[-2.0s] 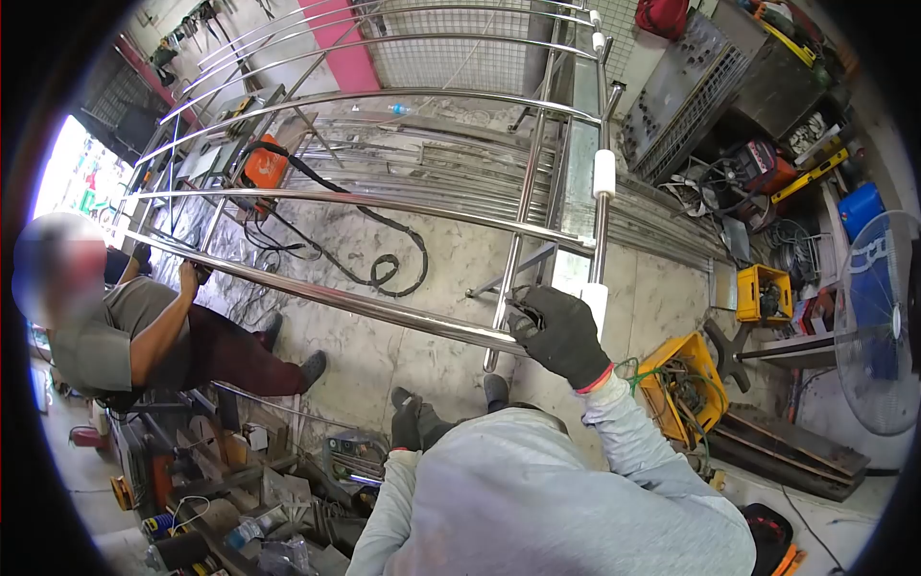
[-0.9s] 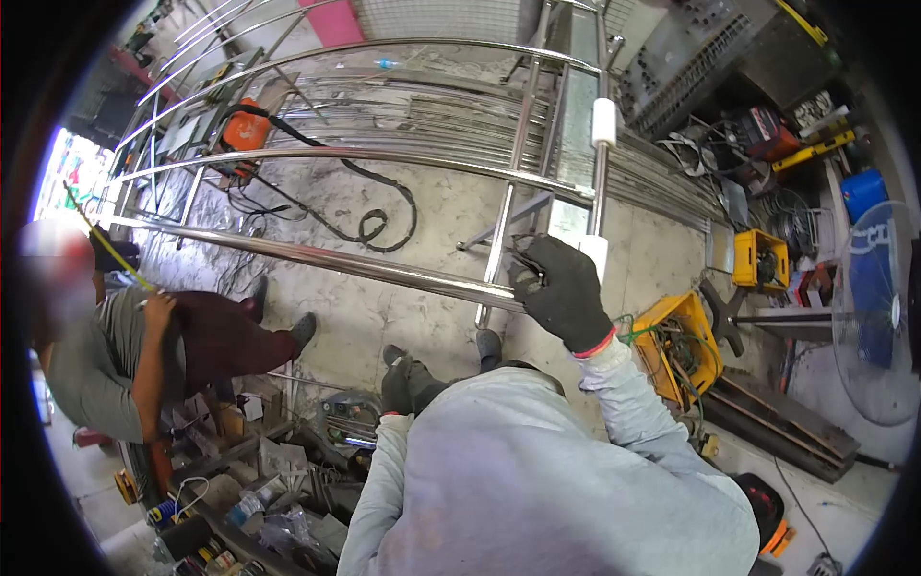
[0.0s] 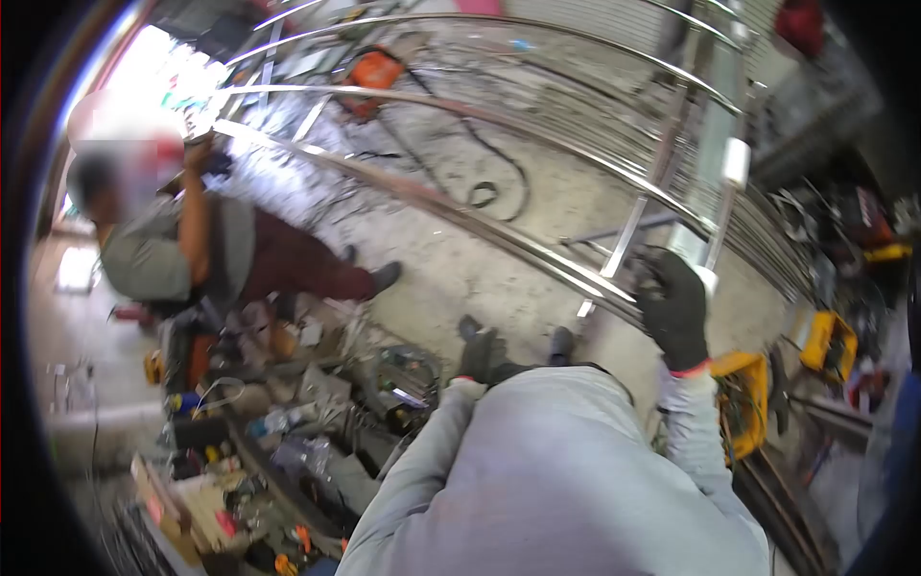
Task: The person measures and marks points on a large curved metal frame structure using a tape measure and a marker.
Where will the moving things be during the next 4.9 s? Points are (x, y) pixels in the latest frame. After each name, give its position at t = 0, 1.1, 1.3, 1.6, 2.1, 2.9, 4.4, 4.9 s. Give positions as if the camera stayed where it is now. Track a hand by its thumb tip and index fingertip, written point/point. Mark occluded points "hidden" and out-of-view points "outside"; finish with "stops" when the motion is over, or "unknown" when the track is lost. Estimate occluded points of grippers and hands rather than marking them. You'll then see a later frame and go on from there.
yellow tape measure: (271, 197) (271, 197) (271, 197) (271, 197) (271, 197) (479, 236) stops
dark safety glasses: (645, 274) (650, 274) (650, 275) (648, 274) (663, 251) hidden hidden hidden
left hand: (495, 339)/(497, 332) (464, 316)/(470, 317) (477, 321)/(478, 325) (476, 319)/(479, 326) (523, 342)/(521, 322) (635, 332)/(635, 337) (642, 331)/(638, 334) (643, 331)/(639, 333)
right hand: (649, 277)/(643, 257) (645, 272)/(644, 253) (643, 269)/(642, 254) (642, 269)/(643, 255) (658, 263)/(658, 247) (659, 308)/(646, 299) (646, 311)/(639, 303) (645, 311)/(638, 305)

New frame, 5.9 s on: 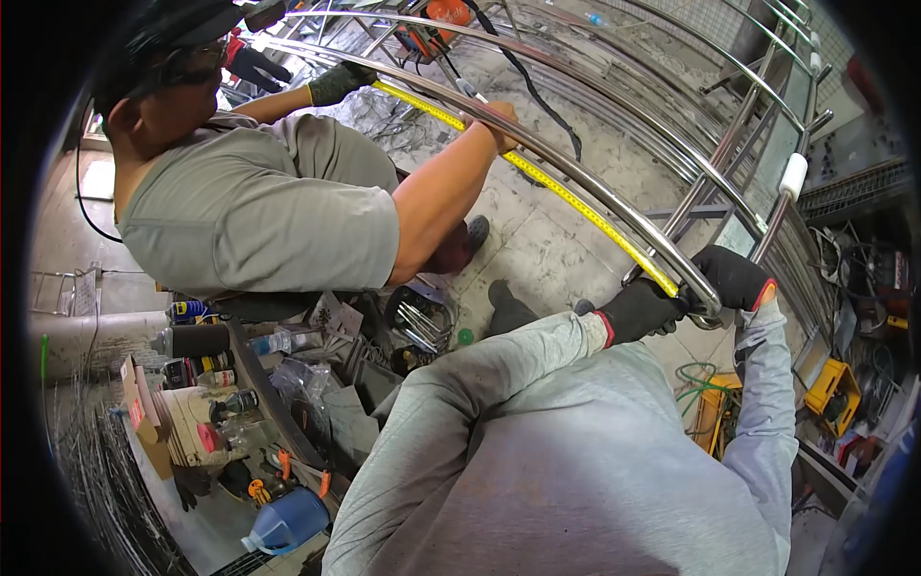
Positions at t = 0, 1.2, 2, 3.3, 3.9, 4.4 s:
yellow tape measure: (540, 174) (535, 174) (535, 173) (526, 171) (527, 169) (519, 169)

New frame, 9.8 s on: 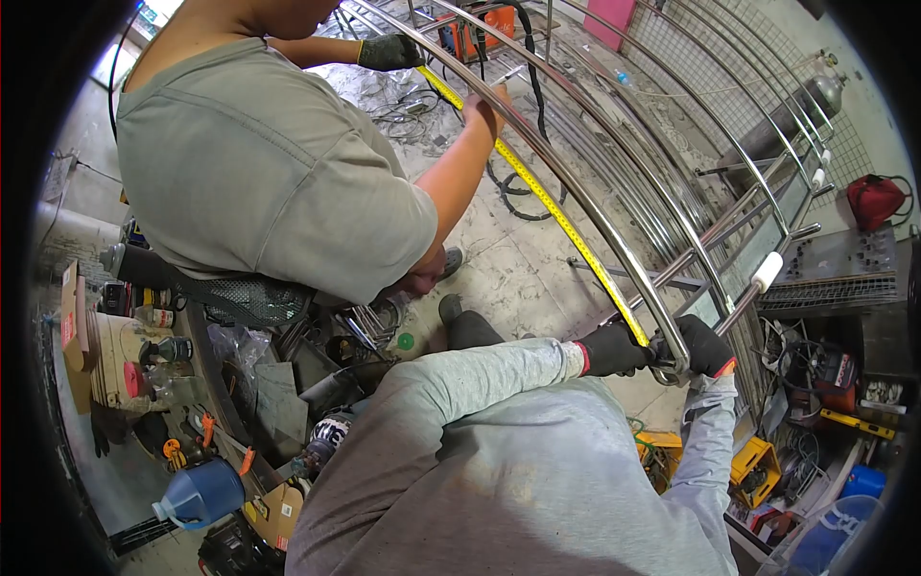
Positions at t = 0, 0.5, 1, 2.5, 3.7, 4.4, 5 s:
yellow tape measure: (543, 194) (535, 198) (499, 152) (499, 152) (378, 49) (379, 33) (386, 21)
left hand: (655, 356)/(641, 360) (651, 348)/(638, 357) (600, 284)/(604, 293) (420, 188)/(443, 188) (434, 132)/(432, 123) (431, 87)/(450, 99) (431, 83)/(447, 97)
right hand: (661, 353)/(657, 341) (659, 347)/(656, 341) (654, 347)/(653, 339) (665, 242)/(661, 244) (504, 137)/(492, 133) (502, 141)/(492, 140) (501, 134)/(486, 136)

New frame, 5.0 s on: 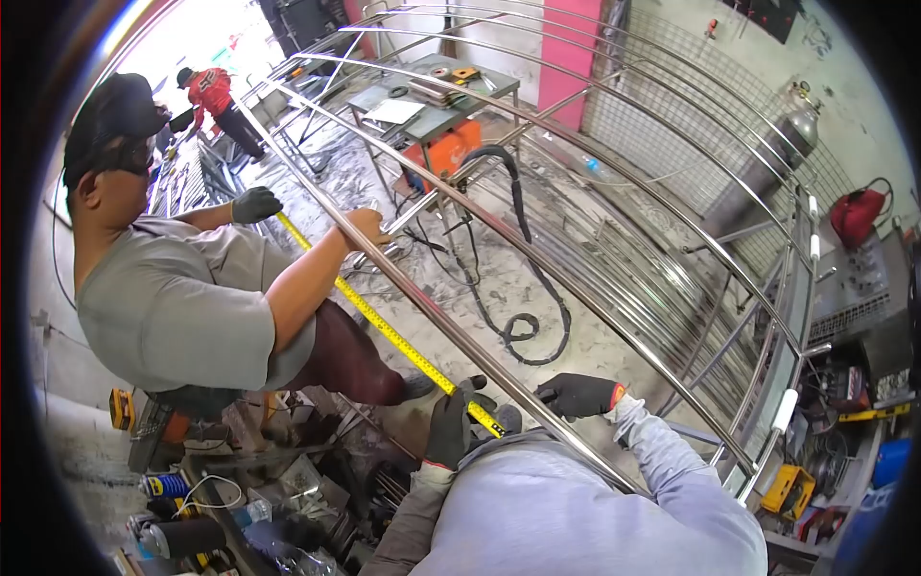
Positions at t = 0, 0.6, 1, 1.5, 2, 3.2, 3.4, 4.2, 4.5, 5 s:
yellow tape measure: (386, 328) (383, 320) (394, 317) (426, 323) (437, 328) (398, 294) stops
left hand: (466, 388)/(481, 383) (468, 390)/(483, 387) (457, 388)/(478, 392) (474, 365)/(481, 384) stops
right hand: (550, 412)/(530, 408) (547, 412)/(535, 410) (546, 411)/(534, 408) (531, 380)/(522, 372) (515, 368)/(504, 362) stops

